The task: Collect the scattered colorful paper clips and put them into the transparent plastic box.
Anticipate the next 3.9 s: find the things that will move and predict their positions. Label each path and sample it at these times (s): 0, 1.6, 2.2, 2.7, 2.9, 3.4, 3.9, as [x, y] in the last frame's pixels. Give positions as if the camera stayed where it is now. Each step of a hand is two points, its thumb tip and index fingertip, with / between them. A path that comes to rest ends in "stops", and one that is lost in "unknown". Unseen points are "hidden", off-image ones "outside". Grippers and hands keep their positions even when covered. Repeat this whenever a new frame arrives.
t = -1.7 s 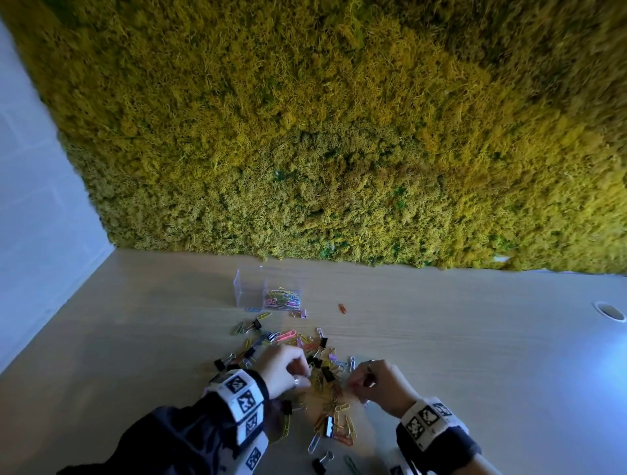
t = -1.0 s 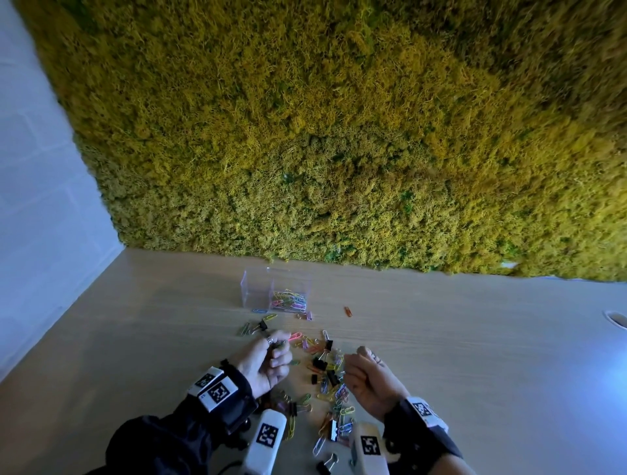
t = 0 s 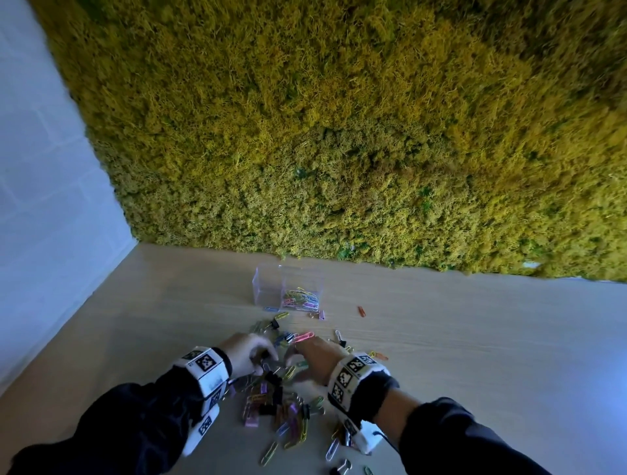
bunch of colorful paper clips: [263, 358] [287, 273] [301, 294] hidden hidden hidden hidden
bunch of colorful paper clips: hidden hidden hidden hidden hidden [356, 420] [350, 406]
left hand: [262, 372]/[276, 361] [286, 252]/[295, 260] [253, 305]/[260, 305] [259, 352]/[272, 336] [281, 392]/[287, 354] [308, 422]/[315, 395] [294, 366]/[288, 367]
right hand: [291, 380]/[286, 364] [320, 245]/[303, 257] [359, 311]/[364, 304] [358, 354]/[351, 348] [360, 407]/[355, 370] [344, 443]/[343, 411] [346, 411]/[339, 396]

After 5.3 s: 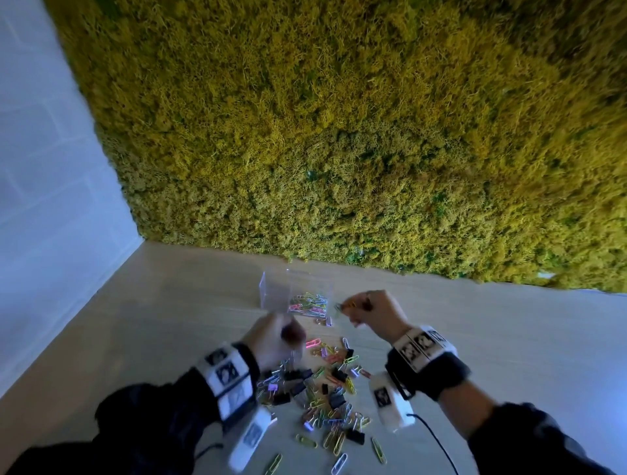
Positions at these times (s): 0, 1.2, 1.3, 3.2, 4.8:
bunch of colorful paper clips: [341, 308] [309, 304] hidden hidden hidden
left hand: [297, 348]/[305, 347] [242, 422]/[246, 385] [248, 434]/[248, 389] [231, 353]/[244, 336] [247, 388]/[254, 365]
right hand: [344, 311]/[343, 309] [366, 469]/[366, 420] outside/[365, 428] [317, 378]/[317, 376] [273, 385]/[287, 378]

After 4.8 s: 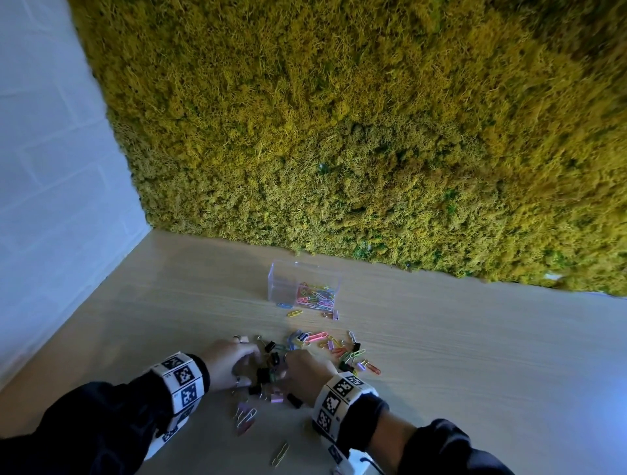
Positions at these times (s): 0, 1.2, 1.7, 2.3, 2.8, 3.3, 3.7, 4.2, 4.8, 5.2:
black binder clip: hidden hidden hidden hidden hidden [365, 315] [370, 328] stops
left hand: [254, 378]/[262, 356] [296, 246]/[314, 263] [285, 360]/[301, 329] [264, 369]/[279, 349] [280, 339]/[286, 332] [247, 320]/[246, 307] [255, 373]/[260, 368] [231, 363]/[252, 352] [244, 370]/[252, 373] [242, 354]/[251, 360]
right hand: [280, 376]/[293, 370] [326, 266]/[326, 272] [322, 351]/[311, 327] [331, 371]/[319, 357] [296, 370]/[299, 352] [357, 318]/[362, 313] [269, 372]/[268, 346] [273, 357]/[275, 352] [317, 337]/[318, 340] [322, 340]/[316, 337]

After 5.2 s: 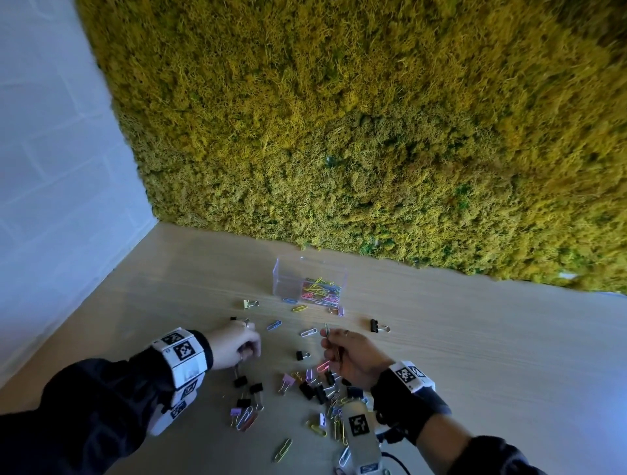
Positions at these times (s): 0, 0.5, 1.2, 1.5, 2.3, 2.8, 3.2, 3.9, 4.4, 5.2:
bunch of colorful paper clips: [326, 335] [278, 313] [302, 327] [314, 335] hidden hidden [342, 271] [323, 288] [323, 288] hidden
left hand: [246, 349]/[255, 355] [228, 344]/[240, 339] [231, 354]/[231, 355] [234, 340]/[242, 333] [229, 382]/[225, 383] [286, 273]/[290, 269] [315, 246]/[323, 261] [300, 270]/[309, 272] [289, 385]/[298, 385] [287, 377]/[282, 364]
right hand: [327, 337]/[321, 334] [277, 307]/[279, 316] [284, 331]/[288, 334] [312, 325]/[311, 329] [255, 408]/[269, 397] [321, 307]/[323, 324] [340, 260]/[337, 267] [347, 255]/[340, 255] [331, 384]/[329, 376] [314, 363]/[322, 344]

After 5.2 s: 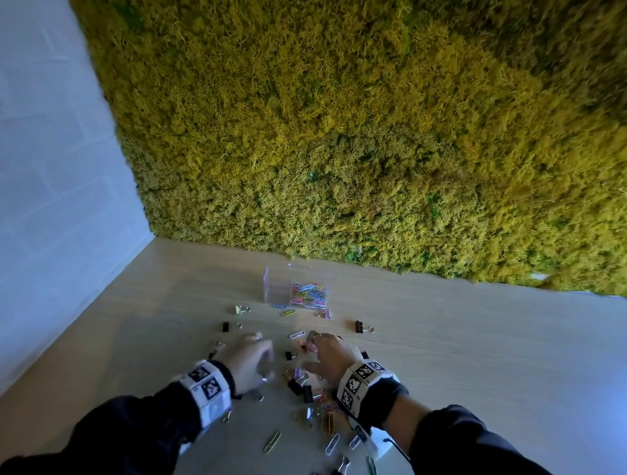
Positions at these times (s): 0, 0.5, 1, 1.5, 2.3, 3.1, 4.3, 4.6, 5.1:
black binder clip: [295, 387] [295, 382] [230, 344] stops
black binder clip: [308, 394] [308, 394] [308, 394] [308, 394] [308, 394] [308, 394] [309, 387] [310, 385] [245, 346]
small black binder clip: hidden hidden [377, 314] [393, 340] stops
black binder clip: hidden hidden [337, 388] [337, 388] [337, 388] [337, 388] [410, 343] [419, 346] [419, 346]
left hand: [275, 374]/[271, 362] [295, 380]/[303, 378] [231, 351]/[234, 335] [304, 370]/[301, 353] [273, 338]/[277, 329] [281, 353]/[279, 339] [314, 397]/[317, 378] [316, 392]/[313, 377] [254, 352]/[246, 338]
right hand: [301, 361]/[309, 344] [303, 361]/[308, 358] [384, 321]/[387, 325] [341, 375]/[336, 366] [386, 341]/[384, 335] [390, 354]/[390, 346] [406, 347]/[400, 339] [382, 369]/[378, 364] [366, 358]/[359, 348]

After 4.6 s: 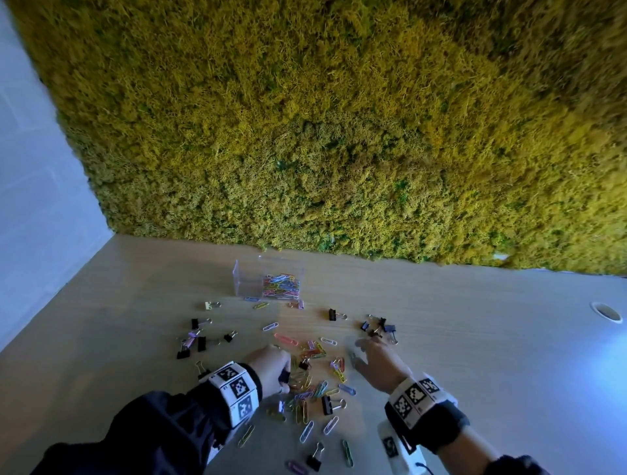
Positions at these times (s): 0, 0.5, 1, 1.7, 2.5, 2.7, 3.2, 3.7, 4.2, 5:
black binder clip: [284, 376] [216, 343] [214, 348] [214, 348] [214, 348] [214, 348] [214, 348] [214, 348] [214, 348] hidden
purple binder clip: hidden [321, 368] [321, 368] [354, 330] [357, 324] [357, 324] [357, 324] [357, 324] [357, 324] hidden
large black binder clip: [327, 405] [327, 405] [327, 405] [327, 405] [331, 383] [362, 349] [361, 359] [361, 359] [361, 359] hidden
purple binder clip: [282, 405] [282, 405] [282, 405] [282, 405] [278, 406] [248, 356] [211, 362] [211, 362] [211, 362] hidden
bunch of pink paper clips: hidden hidden hidden [270, 367] [270, 367] [270, 367] [270, 367] [273, 386] [283, 383] [278, 276]
bunch of colorful paper clips: hidden hidden hidden hidden hidden [314, 390] [314, 390] [310, 400] [308, 388] [300, 280]
left hand: [290, 383]/[287, 368] [225, 348]/[217, 334] [278, 365]/[295, 337] [243, 376]/[241, 372] [284, 398]/[284, 390] [260, 363]/[260, 359] [264, 418]/[260, 397] [275, 419]/[282, 370] [277, 378]/[281, 374] [275, 264]/[277, 258]
right hand: [354, 355]/[351, 350] [339, 345]/[333, 336] [343, 370]/[334, 360] [340, 333]/[348, 329] [320, 386]/[324, 375] [350, 351]/[358, 340] [316, 432]/[325, 384] [315, 470]/[312, 407] [304, 408]/[296, 388] [303, 281]/[302, 283]

